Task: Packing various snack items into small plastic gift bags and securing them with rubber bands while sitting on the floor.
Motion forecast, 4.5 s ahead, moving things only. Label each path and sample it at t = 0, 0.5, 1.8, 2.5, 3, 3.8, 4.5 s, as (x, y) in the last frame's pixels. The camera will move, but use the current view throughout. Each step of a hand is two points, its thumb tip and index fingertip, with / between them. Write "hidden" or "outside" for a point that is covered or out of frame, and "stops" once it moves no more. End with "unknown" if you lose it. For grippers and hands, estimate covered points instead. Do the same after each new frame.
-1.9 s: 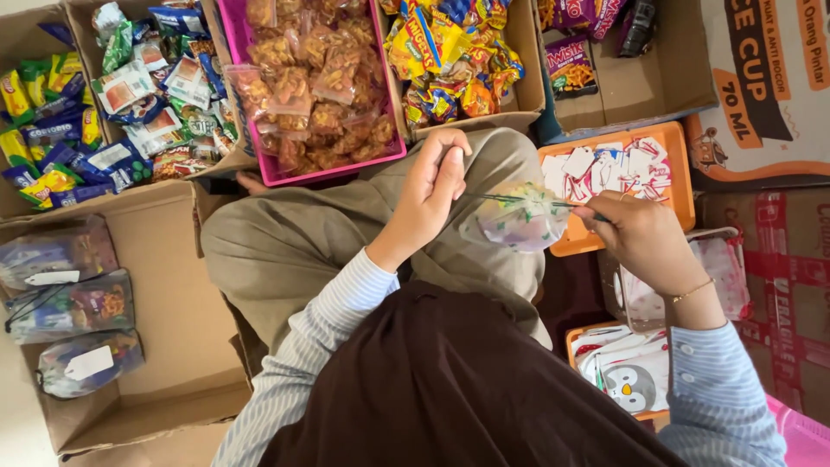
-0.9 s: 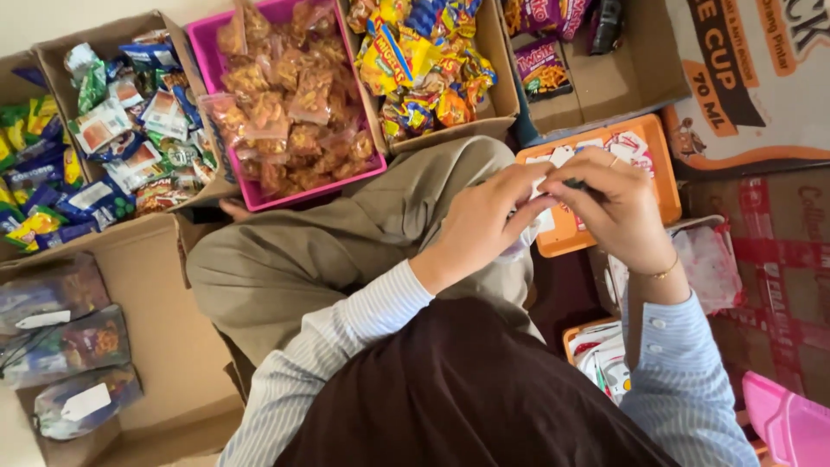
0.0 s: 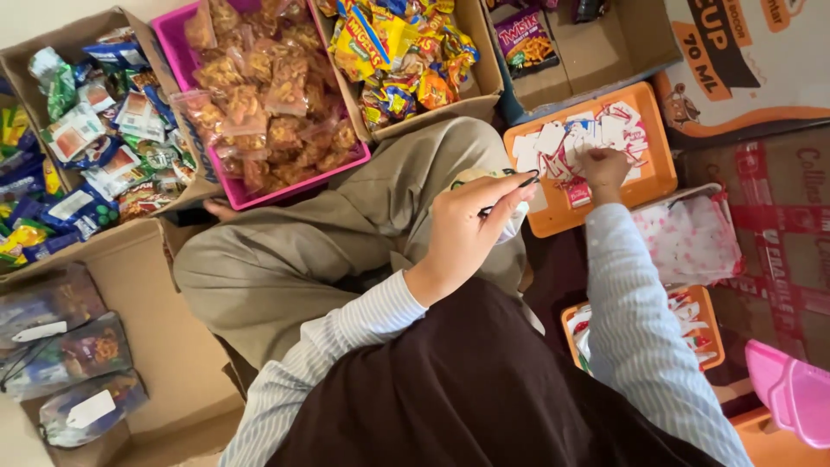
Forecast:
green-patterned gift bag with black drawstring: (499, 201) (491, 191) (448, 207) (441, 215) (495, 235) (541, 208) (522, 207)
white paper gift tag: hidden (579, 148) (559, 156) (564, 212) (536, 177) hidden hidden
left hand: (527, 188)/(537, 177) (524, 181)/(534, 167) (532, 196)/(538, 187) (537, 194)/(544, 195) (522, 202)/(522, 197) (506, 198)/(504, 197) (505, 226)/(480, 218)
right hand: (585, 155)/(589, 153) (614, 130)/(598, 137) (538, 189)/(565, 193) (553, 185)/(565, 206) (582, 173)/(583, 159) (690, 140)/(669, 196) (673, 141)/(643, 177)

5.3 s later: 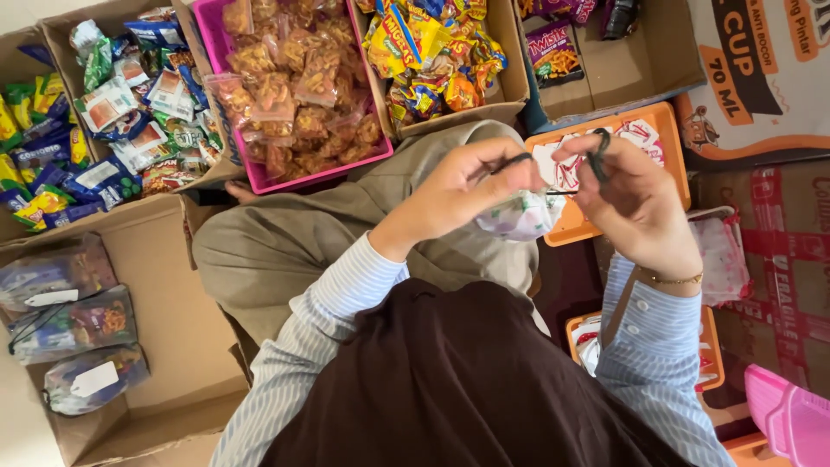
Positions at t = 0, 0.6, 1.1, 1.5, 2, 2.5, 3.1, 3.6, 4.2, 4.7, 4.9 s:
green-patterned gift bag with black drawstring: (519, 210) (509, 219) (519, 204) (524, 203) (521, 181) (512, 202) (525, 193) (525, 195) (528, 222) (520, 209) (517, 161)
left hand: (523, 179)/(535, 180) (532, 188)/(564, 127) (484, 186)/(505, 166) (518, 190)/(532, 190) (514, 169)/(523, 165) (515, 168)/(521, 163) (433, 157)/(443, 154) (408, 176)/(416, 177) (527, 208)/(532, 171) (529, 189)/(475, 111) (547, 238)/(460, 134)
right hand: (580, 199)/(570, 148) (539, 184)/(536, 191) (569, 147)/(559, 146) (556, 149)/(538, 140) (547, 168)/(553, 193) (538, 186)/(550, 138) (686, 133)/(643, 149) (680, 141)/(647, 152) (582, 157)/(581, 133) (540, 214)/(565, 153) (491, 196)/(579, 143)

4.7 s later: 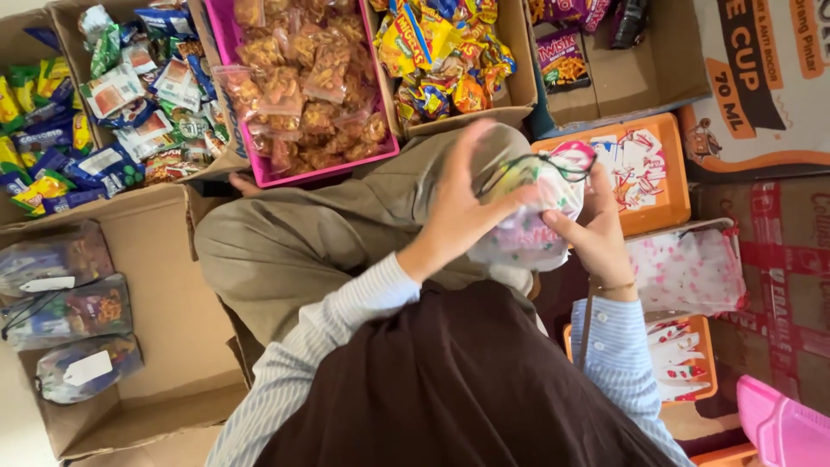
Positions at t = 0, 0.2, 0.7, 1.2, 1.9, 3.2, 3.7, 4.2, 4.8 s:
green-patterned gift bag with black drawstring: (529, 214) (529, 166) (428, 186) (334, 219) (98, 340) (64, 292) (63, 288) (81, 286) (76, 283)
white paper gift tag: hidden hidden (394, 226) (244, 320) outside hidden hidden hidden hidden
left hand: (541, 195)/(489, 115) (558, 245)/(474, 137) (394, 182)/(400, 187) (299, 242)/(293, 244) (67, 365)/(46, 369) (81, 296)/(18, 327) (79, 277)/outside (65, 289)/(22, 317) (119, 282)/(19, 294)
right hand: (547, 220)/(575, 160) (500, 200)/(591, 151) (405, 233)/(451, 206) (370, 268)/(375, 169) (356, 238)/(336, 187) (342, 236)/(324, 191) stops

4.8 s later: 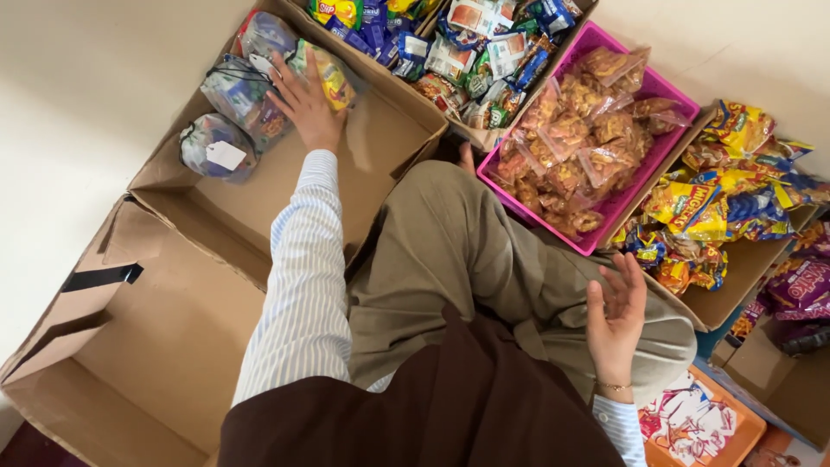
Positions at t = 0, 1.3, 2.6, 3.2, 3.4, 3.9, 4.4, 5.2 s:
green-patterned gift bag with black drawstring: (324, 78) (341, 55) stops
pink-patterned gift bag with red drawstring: hidden outside outside outside (818, 400) (827, 398) (817, 416) (824, 423)
left hand: (346, 108)/(307, 52) (526, 199)/(524, 203) (639, 308)/(646, 303) (800, 431)/(774, 433) (804, 399)/(797, 398) (800, 382)/(811, 401) (806, 389)/outside (764, 389)/(801, 405)
right hand: (590, 289)/(626, 256) outside outside (735, 406)/(781, 421) (770, 427)/(786, 427) (782, 445)/outside (668, 401)/(697, 382) (735, 309)/(768, 323)

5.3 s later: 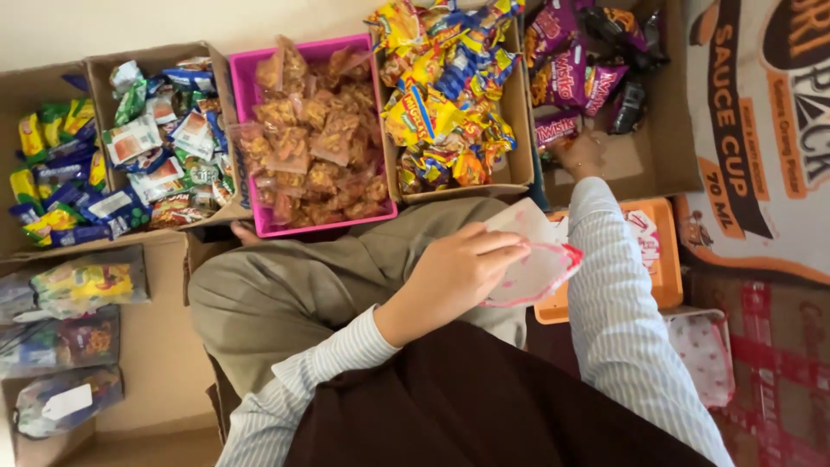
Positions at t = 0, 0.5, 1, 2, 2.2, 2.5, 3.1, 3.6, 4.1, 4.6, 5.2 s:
pink-patterned gift bag with red drawstring: (532, 256) (537, 259) (531, 233) (521, 267) (512, 242) (518, 260) (525, 264) (517, 275) (515, 280) (505, 273) (517, 272)
purple and black Twistko snack packet: (558, 134) (622, 149) (565, 273) (563, 281) (549, 293) (550, 280) (530, 258) (514, 278) (509, 282) (500, 276) (509, 272)
yellow snack packet: hidden hidden hidden hidden hidden hidden (482, 148) (482, 148) (482, 148) (471, 136) (519, 193)
left hand: (500, 255)/(528, 250) (510, 248)/(534, 240) (522, 267)/(556, 241) (512, 301)/(550, 256) (509, 291)/(567, 261) (521, 285)/(572, 261) (500, 263)/(519, 260) (480, 268)/(500, 261) (479, 275)/(498, 267) (473, 272)/(488, 264) (482, 280)/(499, 253)
right hand: (552, 142)/(582, 132) (603, 163)/(634, 140) (567, 301)/(644, 209) (571, 326)/(558, 260) (566, 313)/(561, 280) (541, 280)/(548, 265) (531, 277)/(548, 257) (539, 302)/(533, 268) (503, 130)/(504, 114) (507, 125)/(504, 118) (602, 202)/(612, 157)

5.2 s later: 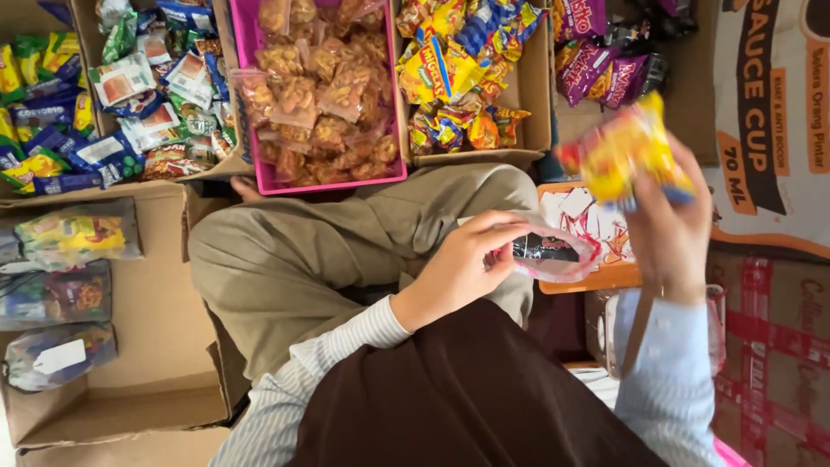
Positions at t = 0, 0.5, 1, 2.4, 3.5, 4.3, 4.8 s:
pink-patterned gift bag with red drawstring: (547, 250) (542, 239) (527, 241) (524, 259) (532, 240) (482, 234) (175, 271)
purple and black Twistko snack packet: (545, 249) (531, 257) (527, 251) (525, 258) (523, 251) (482, 246) hidden
yellow snack packet: (625, 153) (576, 261) (548, 243) hidden (508, 268) (386, 321) (22, 386)
left hand: (508, 257)/(530, 230) (514, 250)/(545, 224) (513, 246)/(549, 216) (512, 250)/(557, 225) (492, 245)/(527, 214) (456, 238)/(466, 196) (199, 300)/(136, 249)
right hand: (640, 183)/(653, 136) (575, 258)/(559, 246) (541, 228)/(537, 226) (550, 217)/(547, 228) (579, 233)/(580, 226) (488, 268)/(494, 265) (203, 309)/(231, 310)

